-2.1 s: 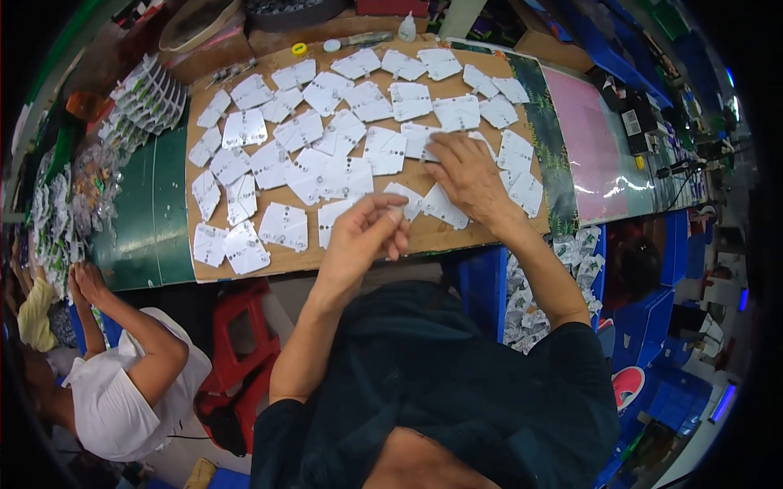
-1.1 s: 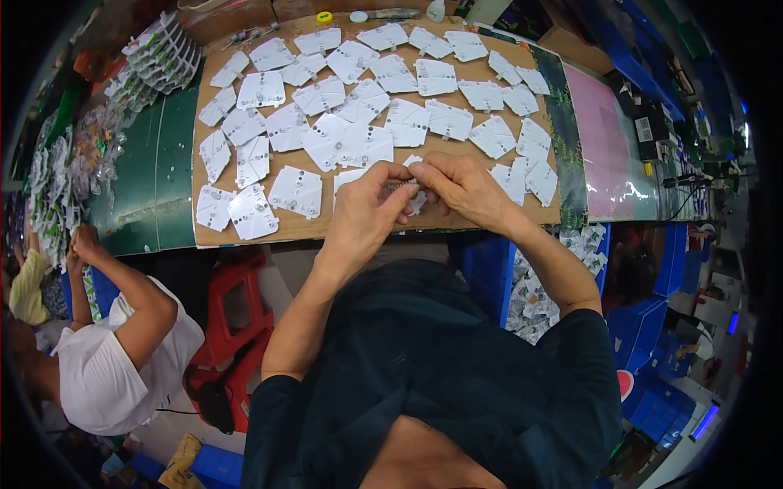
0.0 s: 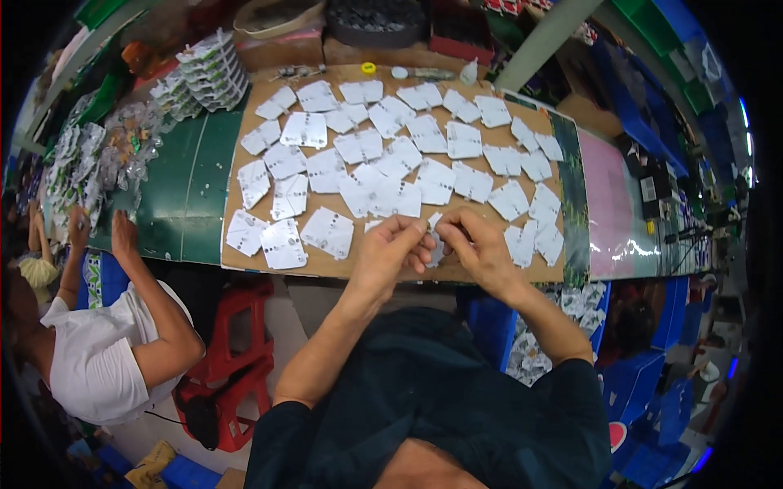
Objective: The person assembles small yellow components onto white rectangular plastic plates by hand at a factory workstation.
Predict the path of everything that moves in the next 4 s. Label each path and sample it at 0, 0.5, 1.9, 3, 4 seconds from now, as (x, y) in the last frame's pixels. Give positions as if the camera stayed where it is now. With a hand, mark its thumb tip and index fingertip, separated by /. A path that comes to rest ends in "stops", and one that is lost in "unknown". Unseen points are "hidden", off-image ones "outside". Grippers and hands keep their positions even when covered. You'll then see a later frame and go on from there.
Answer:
bunch of small metal springs: (427, 229) (421, 226) (421, 279) (434, 303) (406, 224)
small metal spring: hidden hidden (403, 71) (426, 174) hidden
left hand: (419, 224)/(425, 229) (419, 225)/(427, 228) (410, 277)/(419, 277) (426, 303)/(436, 298) (399, 229)/(402, 218)
right hand: (443, 229)/(446, 232) (439, 228)/(433, 222) (406, 67)/(407, 63) (435, 175)/(433, 169) (414, 210)/(420, 234)

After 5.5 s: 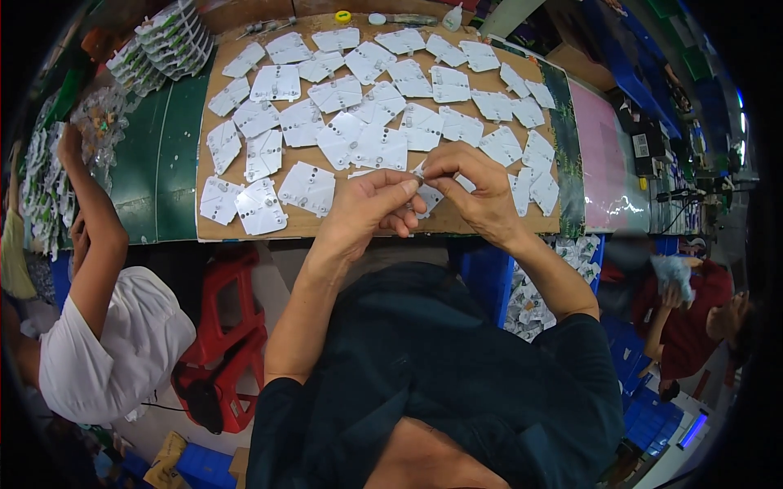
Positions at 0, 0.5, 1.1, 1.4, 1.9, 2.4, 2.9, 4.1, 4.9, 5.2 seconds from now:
bunch of small metal springs: (417, 181) (420, 182) (426, 186) (424, 192) (422, 192) (421, 211) (419, 238) (424, 251) (416, 228) (429, 215)
small metal spring: hidden hidden hidden hidden hidden (434, 144) (384, 17) (440, 196) hidden hidden
left hand: (412, 181)/(417, 184) (416, 183)/(417, 189) (419, 183)/(424, 195) (418, 190)/(423, 205) (418, 190)/(425, 206) (413, 203)/(422, 212) (408, 238)/(421, 242) (420, 251)/(428, 256) (429, 236)/(420, 204) (423, 221)/(423, 212)
right hand: (436, 177)/(433, 170) (430, 174)/(431, 194) (446, 168)/(440, 178) (432, 183)/(436, 193) (425, 188)/(421, 187) (445, 152)/(442, 141) (391, 14)/(390, 11) (452, 201)/(453, 192) (429, 216)/(442, 235) (444, 206)/(441, 202)

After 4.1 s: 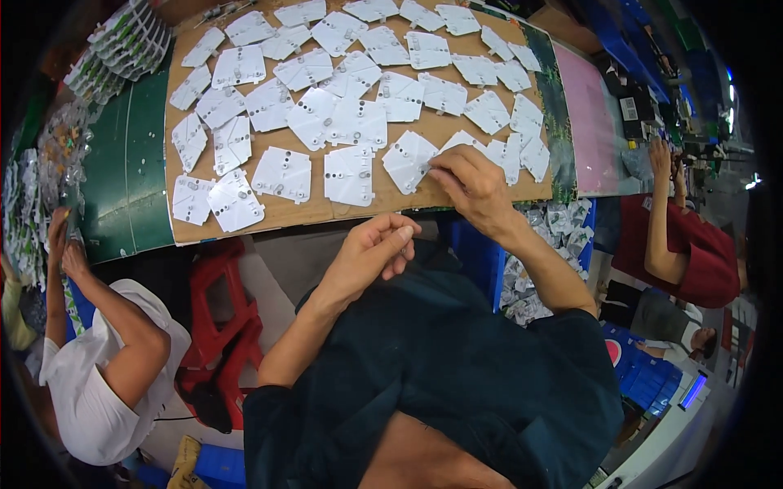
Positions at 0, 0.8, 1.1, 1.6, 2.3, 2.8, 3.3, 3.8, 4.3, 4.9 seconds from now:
bunch of small metal springs: (412, 229) (403, 205) (415, 191) (406, 205) (393, 225) (425, 242) (414, 215) (398, 145) (387, 139) (392, 133)
small metal spring: hidden hidden hidden outside outside (465, 14) (446, 18) hidden hidden hidden
left hand: (408, 229)/(417, 233) (417, 213)/(405, 179) (410, 197)/(409, 187) (389, 198)/(403, 187) (381, 223)/(392, 201) (415, 240)/(422, 220) (404, 215)/(415, 200) (394, 146)/(387, 123) (379, 142)/(364, 116) (379, 131)/(386, 122)
right hand: (439, 173)/(439, 164) (415, 192)/(431, 210) (431, 179)/(427, 176) outside outside (472, 16)/(470, 12) (457, 19)/(453, 17) (419, 53)/(425, 77) (387, 124)/(398, 139) (410, 133)/(403, 121)

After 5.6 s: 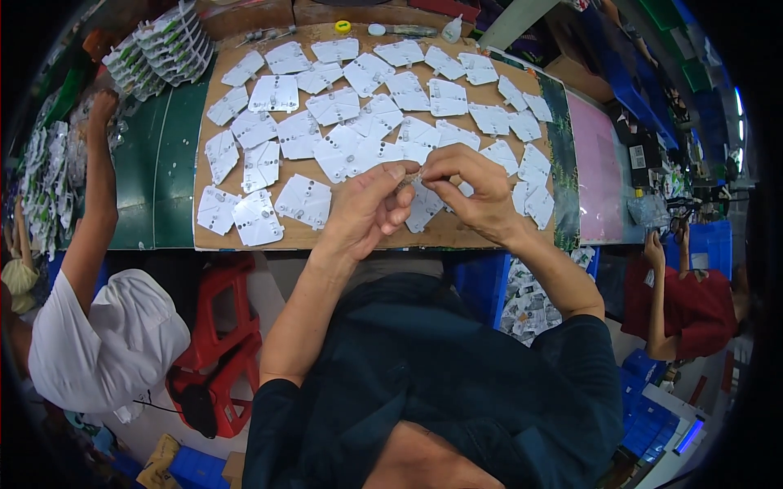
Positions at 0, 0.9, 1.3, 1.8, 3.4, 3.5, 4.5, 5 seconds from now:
bunch of small metal springs: (412, 176) (411, 179) (419, 177) (416, 173) (386, 231) (385, 232) (435, 266) (429, 243)
small metal spring: hidden hidden hidden hidden (382, 31) (381, 31) (494, 110) (486, 110)
left hand: (395, 168)/(415, 172) (411, 174)/(411, 176) (410, 172)/(411, 170) (404, 170)/(411, 172) (373, 233)/(388, 225) (373, 235)/(387, 227) (428, 265)/(438, 266) (420, 239)/(430, 240)
right hand: (434, 183)/(431, 174) (421, 181)/(417, 179) (435, 179)/(431, 171) (436, 175)/(430, 167) (386, 28)/(385, 24) (385, 29)/(385, 25) (500, 112)/(499, 106) (495, 110)/(492, 105)

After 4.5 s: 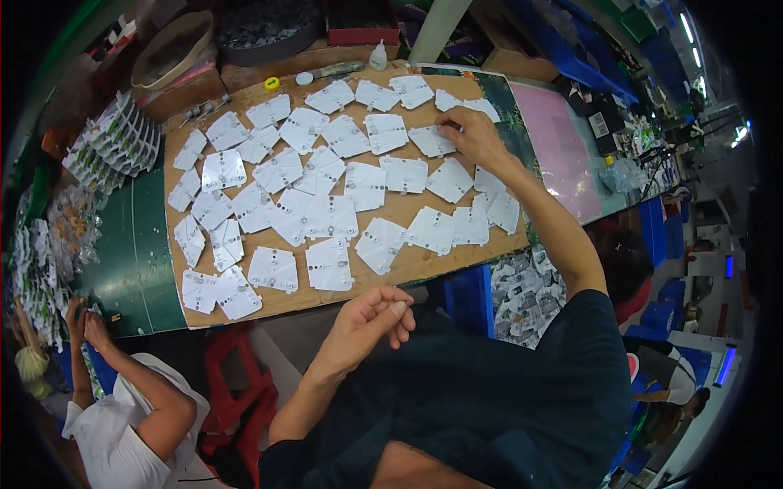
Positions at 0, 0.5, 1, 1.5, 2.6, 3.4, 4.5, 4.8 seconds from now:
bunch of small metal springs: (407, 304) (396, 284) (354, 222) (346, 221) (336, 229) (341, 221) (345, 257) (347, 267)
left hand: (400, 306)/(411, 303) (386, 284)/(397, 281) (340, 223)/(345, 209) (335, 223)/(343, 219) (327, 224)/(342, 225) (338, 224)/(348, 224) (336, 259)/(345, 246) (336, 270)/(349, 261)
right hand: (445, 129)/(443, 123) (439, 128)/(435, 124) (371, 210)/(366, 240) (372, 217)/(366, 207) (352, 227)/(340, 220) (343, 216)/(332, 206) (317, 70)/(314, 65) (316, 72)/(316, 68)

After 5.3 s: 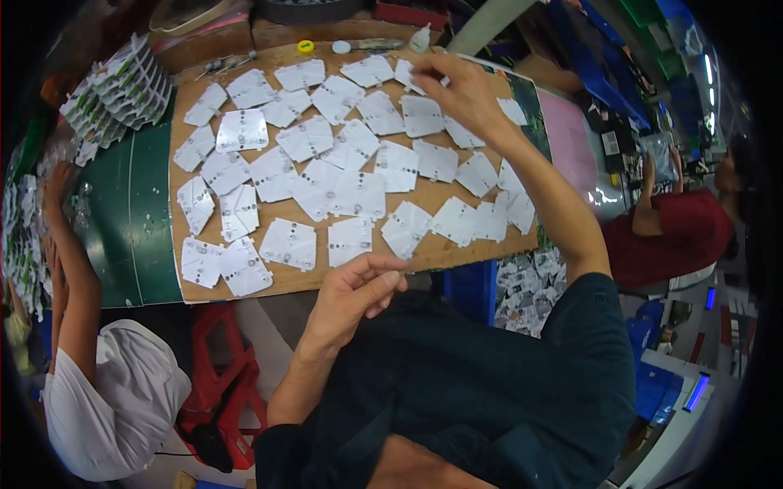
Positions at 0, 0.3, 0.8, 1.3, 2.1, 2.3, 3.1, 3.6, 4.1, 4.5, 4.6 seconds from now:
bunch of small metal springs: (401, 276) (421, 278) (415, 253) (412, 235) (396, 214) (392, 217) (397, 213) (402, 243) (384, 252) (388, 262) (390, 263)
small metal spring: (410, 77) (443, 148) (448, 146) hidden hidden hidden hidden hidden hidden hidden hidden
small metal spring: hidden hidden hidden hidden hidden hidden (406, 211) (368, 57) (353, 47) (361, 44) (367, 43)
left hand: (391, 272)/(404, 267) (417, 277)/(427, 268) (409, 251)/(427, 261) (403, 224)/(422, 248) (387, 211)/(403, 232) (384, 215)/(399, 250) (387, 213)/(401, 230) (393, 242)/(411, 244) (374, 249)/(391, 243) (380, 261)/(395, 259) (384, 262)/(396, 261)
right hand: (418, 80)/(419, 72) (451, 152)/(450, 146) (457, 153)/(457, 143) (425, 250)/(429, 235) (411, 220)/(408, 215) (423, 221)/(414, 214) (415, 212)/(418, 211) (377, 56)/(381, 53) (358, 43)/(356, 40) (363, 41)/(366, 37) (375, 42)/(380, 36)

